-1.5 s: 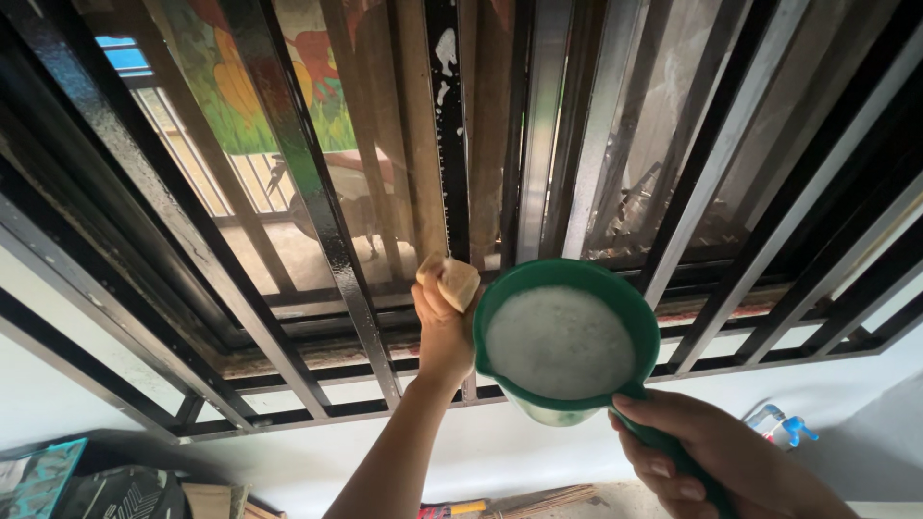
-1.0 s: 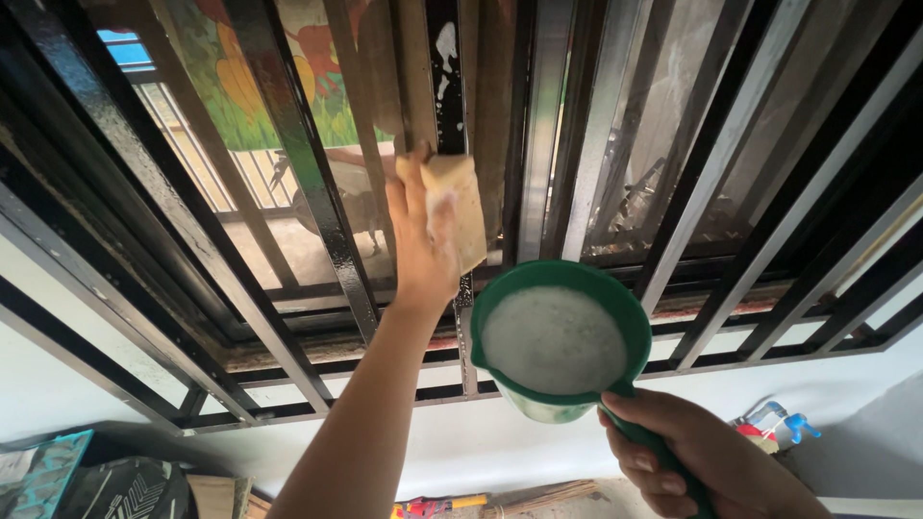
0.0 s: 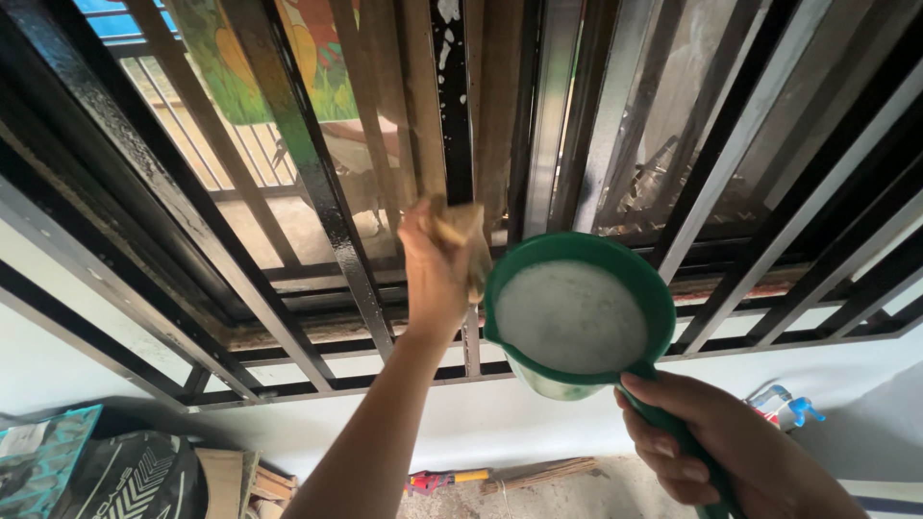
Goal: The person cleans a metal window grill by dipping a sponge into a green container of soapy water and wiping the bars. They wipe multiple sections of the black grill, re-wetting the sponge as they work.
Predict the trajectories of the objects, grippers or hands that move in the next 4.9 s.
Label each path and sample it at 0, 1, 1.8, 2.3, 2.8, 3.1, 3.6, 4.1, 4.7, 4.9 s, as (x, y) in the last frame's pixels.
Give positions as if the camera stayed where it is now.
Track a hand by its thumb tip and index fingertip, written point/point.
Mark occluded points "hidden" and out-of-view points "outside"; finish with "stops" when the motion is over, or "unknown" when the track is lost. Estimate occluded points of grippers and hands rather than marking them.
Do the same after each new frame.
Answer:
tan sponge: (464, 242) (487, 276) (464, 289) (471, 325) (470, 319) (480, 324) (438, 387) (506, 364) (481, 377) (498, 367)
green plastic water dipper: (577, 316) (629, 329) (645, 333) (649, 337) (654, 344) (651, 347) (655, 349) (654, 350) (646, 348) (637, 352)
left hand: (470, 238)/(428, 203) (483, 294)/(471, 263) (465, 306)/(445, 289) (467, 340)/(460, 326) (473, 333)/(472, 321) (485, 330)/(486, 325) (465, 400)/(469, 378) (510, 380)/(513, 354) (484, 405)/(472, 374) (504, 393)/(500, 368)
right hand: (634, 381)/(651, 425) (678, 390)/(705, 448) (685, 398)/(689, 440) (684, 405)/(680, 440) (685, 415)/(681, 445) (684, 422)/(681, 454) (685, 417)/(690, 458) (684, 420)/(694, 469) (674, 418)/(685, 464) (668, 424)/(674, 465)

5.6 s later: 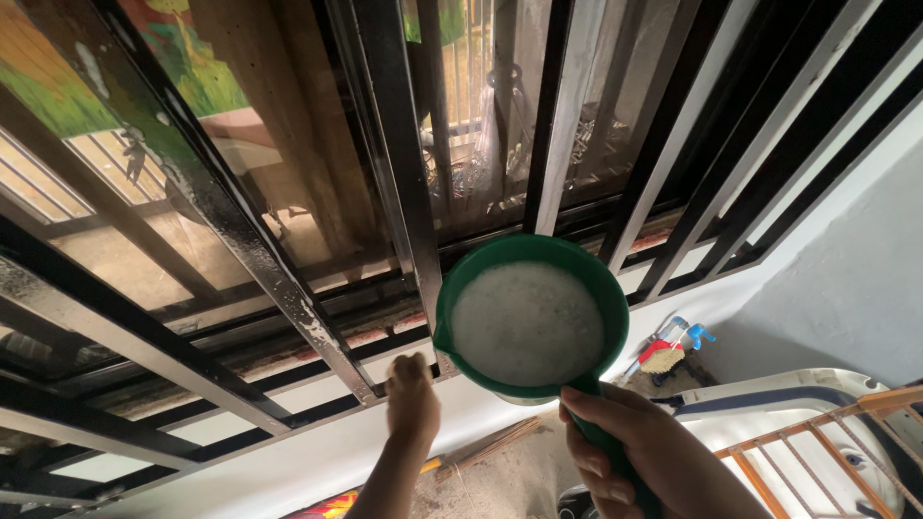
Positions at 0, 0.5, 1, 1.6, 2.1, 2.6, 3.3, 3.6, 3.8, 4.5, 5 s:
tan sponge: (408, 366) (406, 374) (398, 379) (530, 299) (492, 279) (451, 256) (363, 321) (383, 347) (383, 357) (395, 383) (256, 444)
green plastic water dipper: (531, 319) (522, 317) (523, 319) (503, 317) (499, 321) (494, 315) (485, 311) (485, 314) (489, 314) (445, 323) (375, 362)
left hand: (421, 384)/(412, 363) (419, 401)/(389, 371) (391, 364)/(387, 367) (501, 342)/(525, 282) (493, 345)/(531, 298) (465, 256)/(451, 231) (368, 317)/(347, 295) (377, 353)/(378, 323) (392, 372)/(402, 361) (398, 398)/(402, 402) (219, 466)/(267, 408)
right hand: (567, 387)/(579, 425) (559, 386)/(579, 428) (561, 381)/(580, 424) (542, 382)/(564, 420) (538, 378)/(556, 414) (530, 374)/(545, 410) (515, 374)/(526, 411) (510, 381)/(525, 417) (514, 383)/(525, 418) (492, 384)/(518, 433) (437, 418)/(462, 449)

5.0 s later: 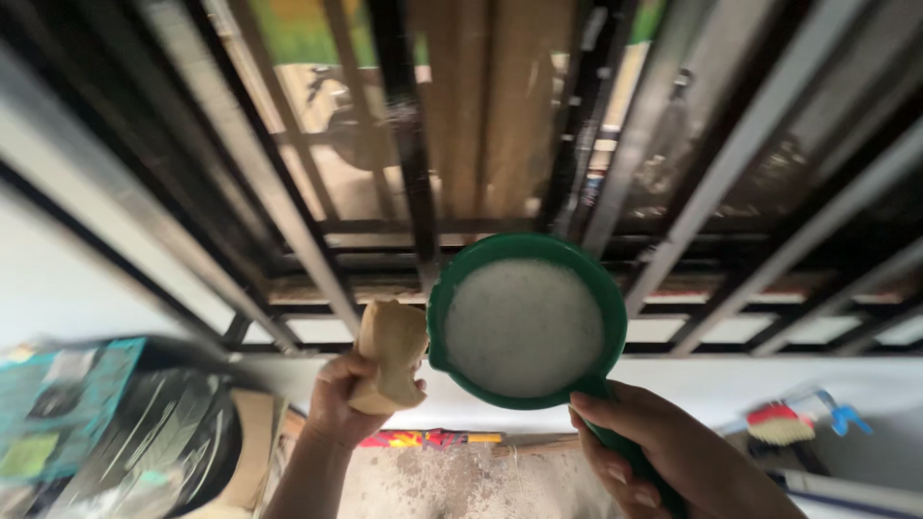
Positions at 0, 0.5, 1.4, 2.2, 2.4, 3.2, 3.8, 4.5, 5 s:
tan sponge: (391, 355) (272, 417) outside (198, 511) (189, 488) (176, 316) (176, 303) (297, 272) (192, 176)
green plastic water dipper: (526, 321) (382, 347) (214, 447) (214, 428) (207, 406) (160, 349) (187, 324) (166, 461) hidden
left hand: (366, 360)/(402, 329) (309, 393)/(279, 346) outside/(114, 518) (177, 495)/(140, 496) (168, 467)/(131, 466) (183, 331)/(174, 298) (149, 298)/(191, 288) (294, 275)/(272, 243) (196, 179)/(141, 149)
right hand: (574, 391)/(587, 427) (440, 403)/(467, 430) (301, 464)/(306, 454) (313, 418)/(295, 395) (306, 400)/(289, 379) (277, 339)/(266, 322) (274, 329)/(255, 302) (300, 241)/(274, 255) (260, 196)/(253, 179)

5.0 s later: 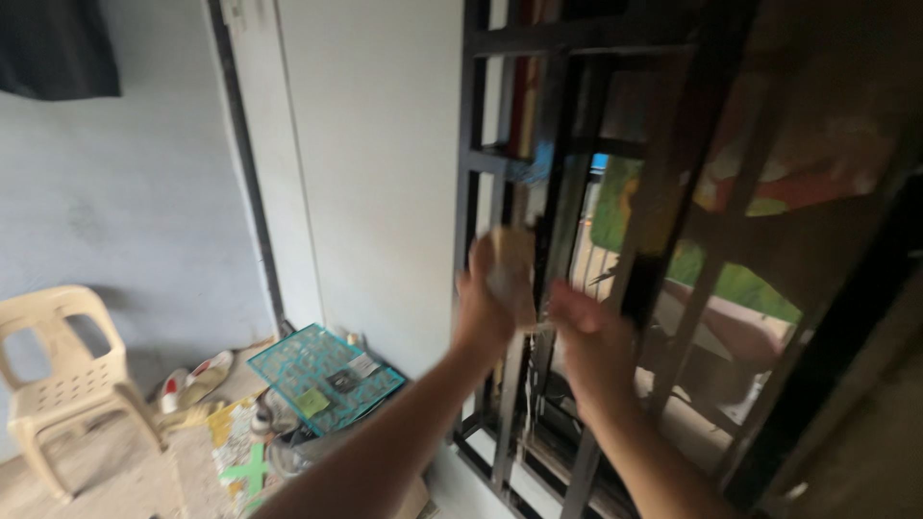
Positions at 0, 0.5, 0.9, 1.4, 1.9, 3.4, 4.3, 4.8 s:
tan sponge: (511, 274) (488, 246) (509, 297) (510, 91) (491, 170) outside (524, 10) (585, 32)
left hand: (515, 277)/(488, 244) (494, 296)/(490, 230) (474, 328)/(523, 305) (472, 122)/(528, 102) (453, 207)/(523, 186) (553, 43)/outside (469, 38)/outside (530, 46)/outside
right hand: (561, 308)/(557, 293) (591, 222)/(598, 239) (578, 203)/(589, 219) (571, 186)/(581, 203) (632, 51)/(598, 98) (648, 28)/(598, 92) (650, 26)/(604, 91) (655, 32)/(604, 93)

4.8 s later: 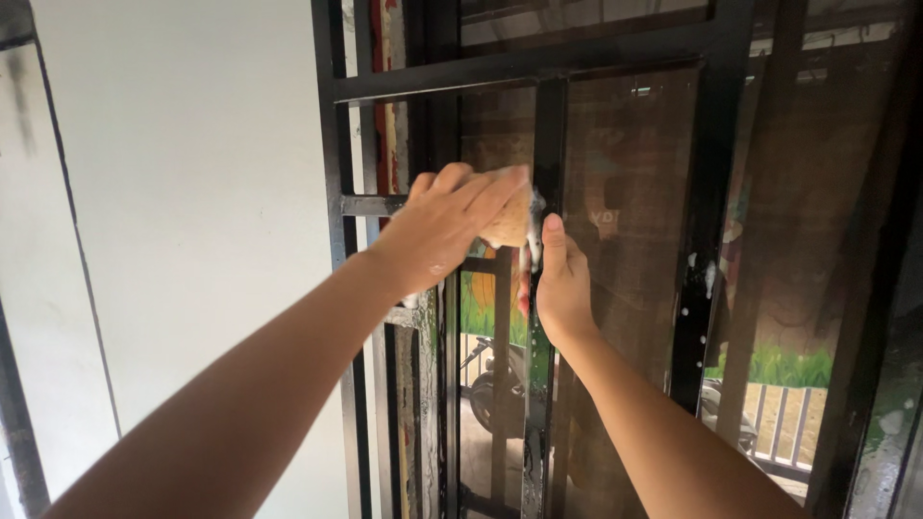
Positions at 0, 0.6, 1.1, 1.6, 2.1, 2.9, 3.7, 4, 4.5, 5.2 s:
tan sponge: (505, 213) (430, 210) (475, 209) (374, 207) (413, 204) (400, 201) (405, 279) (360, 298) (327, 305) (359, 311)
left hand: (462, 222)/(525, 171) (393, 228)/(453, 193) (435, 219)/(494, 176) (352, 237)/(394, 177) (396, 232)/(433, 189) (396, 238)/(407, 177) (395, 308)/(409, 268) (333, 317)/(378, 296) (305, 323)/(338, 288) (330, 326)/(367, 299)
right hand: (559, 216)/(527, 257) (552, 216)/(525, 257) (552, 216)/(526, 255) (510, 195)/(518, 214) (498, 180)/(514, 209) (498, 180)/(515, 207) (495, 187)/(525, 205) (438, 249)/(439, 225) (391, 289)/(401, 263) (392, 302)/(404, 268)

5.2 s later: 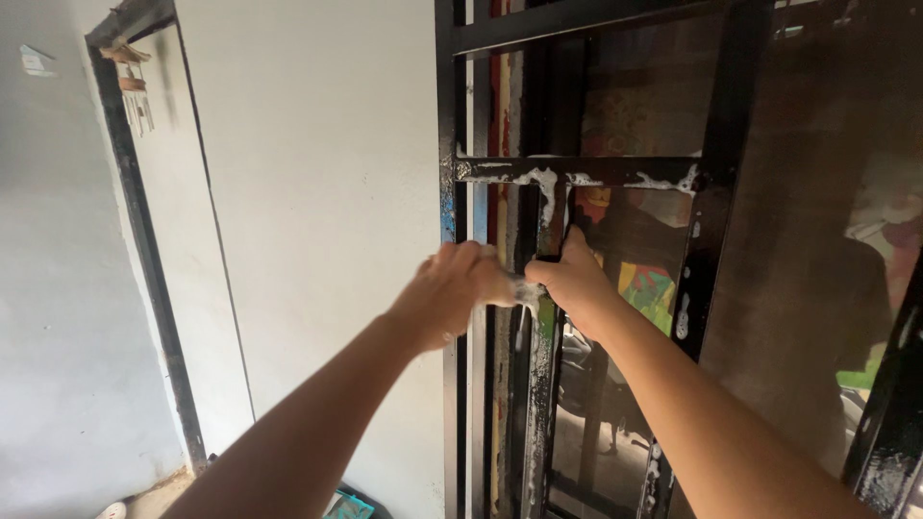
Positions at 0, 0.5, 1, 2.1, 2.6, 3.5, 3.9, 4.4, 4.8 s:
tan sponge: (493, 281) (463, 277) (457, 282) (457, 235) (457, 157) (427, 190) (472, 140) (472, 216) (473, 93)
left hand: (464, 294)/(502, 269) (436, 298)/(460, 264) (433, 306)/(459, 259) (426, 220)/(432, 230) (425, 171)/(443, 173) (425, 194)/(429, 171) (438, 166)/(459, 144) (451, 224)/(455, 223) (437, 94)/(440, 90)
right hand: (528, 274)/(539, 239) (524, 280)/(535, 240) (515, 285)/(526, 247) (517, 209)/(524, 233) (514, 211)/(520, 230) (496, 177)/(531, 183) stops

